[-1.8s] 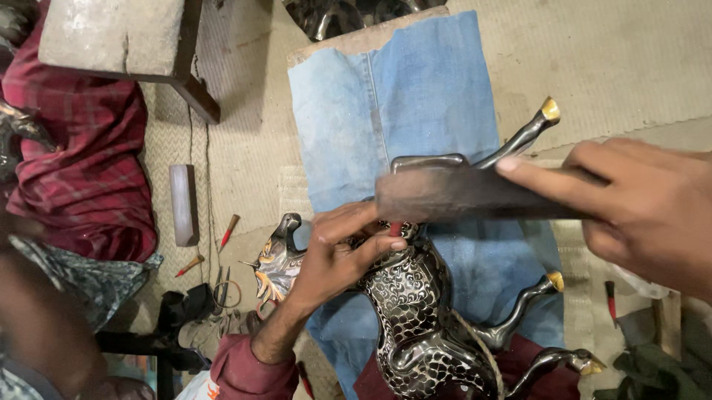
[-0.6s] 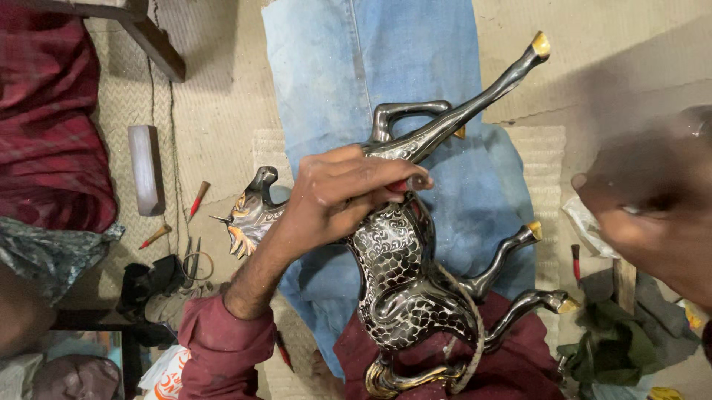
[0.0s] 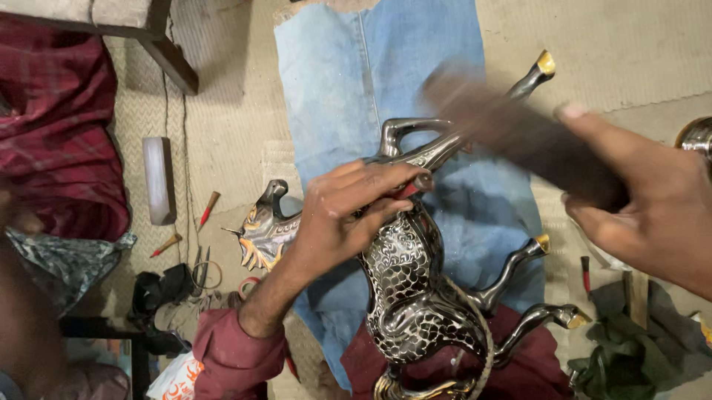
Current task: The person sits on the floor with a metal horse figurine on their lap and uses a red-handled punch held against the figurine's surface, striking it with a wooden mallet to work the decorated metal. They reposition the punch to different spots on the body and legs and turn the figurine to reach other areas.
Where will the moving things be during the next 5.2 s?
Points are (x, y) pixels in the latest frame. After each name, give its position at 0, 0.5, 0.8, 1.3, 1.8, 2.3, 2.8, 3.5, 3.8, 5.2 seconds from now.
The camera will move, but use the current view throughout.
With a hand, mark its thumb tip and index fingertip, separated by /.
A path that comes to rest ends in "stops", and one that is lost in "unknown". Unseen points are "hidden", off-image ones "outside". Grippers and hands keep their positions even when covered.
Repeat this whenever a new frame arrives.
dark wooden mallet: (523, 139) (538, 95) (491, 132) (464, 137) (437, 152) (434, 149) (446, 135) (453, 149) (476, 128) (478, 161)
red-handled metal punch: (411, 189) (403, 180) (353, 175) (358, 190) (369, 198) (366, 197) (375, 187) (378, 191) (382, 186) (381, 196)
left hand: (404, 209)/(410, 169) (407, 203)/(408, 158) (371, 192)/(357, 151) (372, 211)/(359, 166) (378, 220)/(373, 187) (379, 210)/(369, 182) (379, 211)/(378, 168) (387, 208)/(384, 183) (382, 210)/(387, 170) (396, 208)/(398, 187)
right hand: (580, 196)/(555, 124) (559, 186)/(532, 97) (566, 174)/(527, 98) (562, 175)/(505, 108) (546, 152)/(466, 129) (538, 159)/(480, 101) (549, 160)/(474, 108) (554, 163)/(484, 98) (554, 170)/(497, 108) (580, 179)/(520, 125)

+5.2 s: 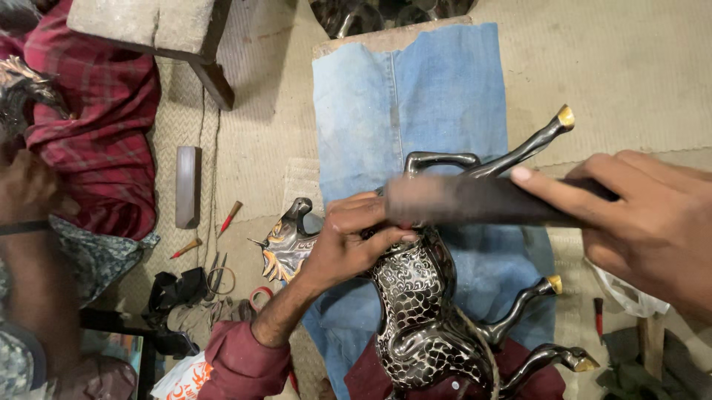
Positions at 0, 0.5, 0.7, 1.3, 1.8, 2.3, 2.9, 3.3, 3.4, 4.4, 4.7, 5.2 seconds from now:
dark wooden mallet: (495, 200) (494, 173) (484, 186) (478, 178) (612, 193) (499, 167) (452, 193) (463, 175) (456, 184) (489, 175) (476, 207) (516, 162)
red-handled metal punch: (403, 226) (409, 213) (407, 216) (381, 198) (360, 213) (379, 223) (385, 229) (385, 225) (388, 224) (394, 228) (392, 234) (399, 229)
left hand: (416, 238)/(419, 219) (416, 237)/(413, 188) (416, 236)/(413, 199) (395, 220)/(380, 177) (374, 232)/(359, 198) (385, 240)/(385, 204) (393, 247)/(395, 224) (393, 245)/(393, 214) (393, 245)/(396, 208) (395, 249)/(403, 212) (399, 250)/(406, 218) (401, 253)/(409, 210)
right hand: (593, 226)/(537, 172) (581, 211)/(525, 145) (568, 208)/(532, 141) (577, 218)/(514, 153) (472, 257)/(492, 208) (528, 238)/(548, 166) (524, 237)/(490, 174) (532, 224)/(514, 153) (538, 227)/(491, 167) (567, 233)/(513, 163) (564, 223)/(511, 171) (576, 231)/(534, 159)

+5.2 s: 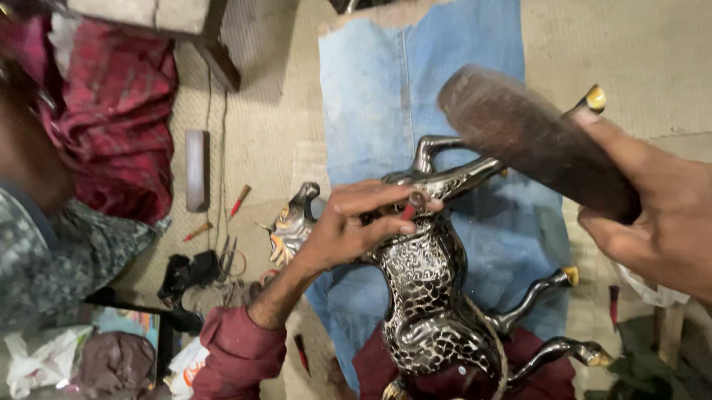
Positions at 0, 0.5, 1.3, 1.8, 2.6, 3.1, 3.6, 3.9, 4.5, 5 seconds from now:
dark wooden mallet: (536, 139) (520, 172) (613, 127) (490, 184) (672, 181) (621, 230) (588, 122) (567, 127) (525, 143) (499, 124)
red-handled metal punch: (411, 208) (404, 202) (408, 209) (410, 213) (291, 178) (316, 190) (384, 208) (385, 213) (388, 219) (395, 217)
left hand: (412, 232)/(422, 188) (409, 222)/(411, 186) (413, 230)/(422, 195) (411, 233)/(415, 199) (304, 191)/(277, 153) (336, 206)/(307, 161) (393, 231)/(388, 189) (394, 235)/(390, 193) (394, 239)/(397, 201) (402, 241)/(398, 195)
right hand: (597, 211)/(556, 135) (605, 209)/(564, 138) (602, 203)/(628, 152) (579, 214)/(531, 153) (545, 223)/(577, 195) (502, 245)/(528, 200) (553, 228)/(576, 198) (550, 226)/(578, 183) (543, 223)/(543, 173) (555, 202)/(536, 106)

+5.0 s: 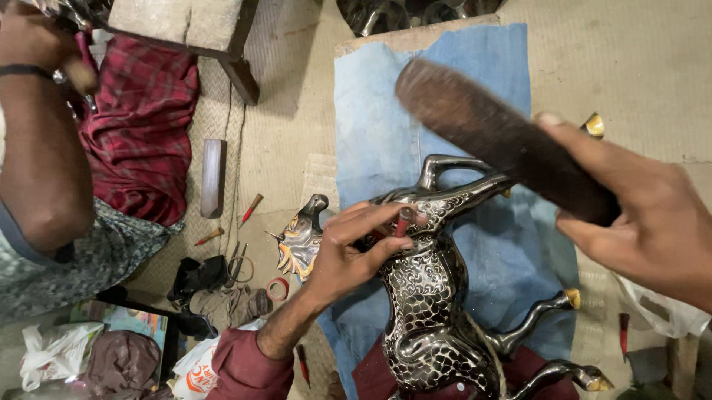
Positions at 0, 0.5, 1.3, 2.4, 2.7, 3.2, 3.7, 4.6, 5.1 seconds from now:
dark wooden mallet: (506, 139) (481, 198) (495, 170) (501, 168) (481, 197) (526, 134) (504, 170) (502, 191) (505, 211)
red-handled metal punch: (403, 223) (399, 226) (401, 220) (399, 223) (400, 225) (398, 224) (402, 229) (405, 232) (407, 238)
left hand: (409, 247)/(406, 202) (407, 242)/(405, 205) (404, 244)/(402, 198) (405, 246)/(403, 206) (404, 245)/(401, 201) (405, 248)/(406, 208) (406, 251)/(405, 210) (408, 254)/(412, 219) (412, 255)/(421, 219)
right hand: (559, 215)/(542, 122) (585, 220)/(512, 153) (568, 226)/(515, 143) (563, 224)/(507, 148) (572, 223)/(494, 151) (559, 213)/(538, 119) (566, 227)/(513, 151) (581, 229)/(539, 151) (582, 224)/(544, 176)

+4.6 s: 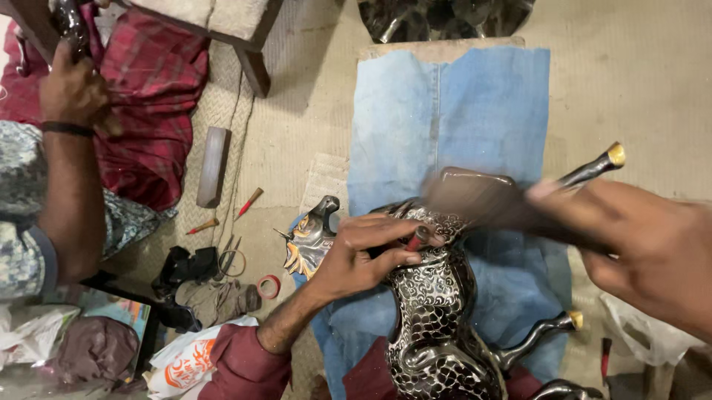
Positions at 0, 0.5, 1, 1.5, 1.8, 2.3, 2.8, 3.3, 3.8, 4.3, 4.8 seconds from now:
black engraved metal horse figurine: (432, 284) (432, 284) (432, 284) (432, 284) (436, 277) (434, 278) (433, 275) (432, 273) (422, 275) stops
dark wooden mallet: (512, 209) (514, 228) (674, 255) hidden hidden hidden hidden hidden hidden hidden hidden
red-handled metal punch: (416, 240) (418, 246) (226, 131) (303, 145) (329, 168) (333, 170) (335, 177) (322, 188) (296, 221) stops
loop of jute rope: (497, 367) (497, 367) (497, 367) (497, 367) (497, 367) (521, 391) (571, 378) (564, 369) (557, 317) (570, 318) (510, 391)
left hand: (417, 262)/(424, 228) (422, 263)/(433, 229) (230, 139)/(226, 113) (311, 159)/(315, 128) (337, 183)/(353, 158) (339, 184)/(361, 160) (340, 191)/(359, 171) (338, 203)/(344, 197) (314, 234)/(319, 228) (316, 227)/(322, 220) (318, 229)/(325, 221)
right hand: (585, 252)/(553, 174) (587, 248)/(557, 199) (617, 272)/(675, 250) (572, 329)/(607, 298) (542, 389)/(543, 378) (535, 393)/(524, 398) (595, 383)/(578, 371) (605, 389)/(593, 385) (602, 363)/(575, 311) (613, 338)/(628, 332) (605, 326)/(622, 317)

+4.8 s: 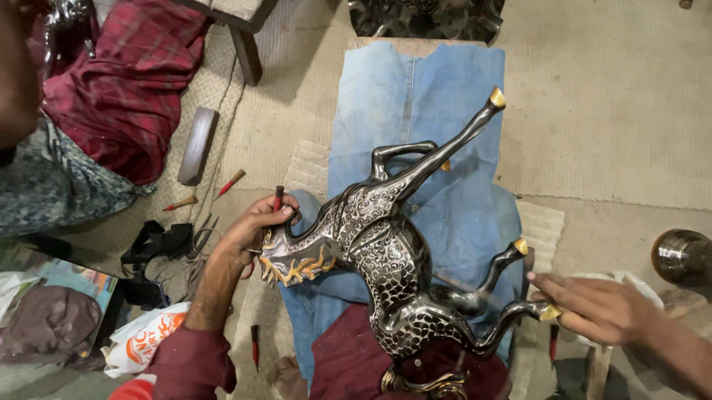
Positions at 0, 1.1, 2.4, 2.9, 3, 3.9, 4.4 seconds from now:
black engraved metal horse figurine: (388, 250) (396, 234) (411, 211) (410, 211) (409, 212) (402, 205) (400, 197)
red-handled metal punch: (278, 200) (274, 196) (241, 142) (365, 223) (366, 231) (355, 337) (360, 329)
loop of jute rope: (462, 361) (483, 356) (483, 356) (483, 356) (483, 356) (504, 216) (347, 235)
left hand: (296, 207)/(302, 201) (295, 203)/(306, 196) (271, 137)/(259, 140) (360, 213)/(372, 191) (353, 219)/(363, 201) (389, 345)/(395, 334) (395, 335)/(398, 322)
right hand: (548, 306)/(562, 298) (509, 310)/(489, 300) (536, 304)/(535, 288) (524, 305)/(534, 295) (511, 318)/(520, 298) (549, 214)/(552, 205) outside

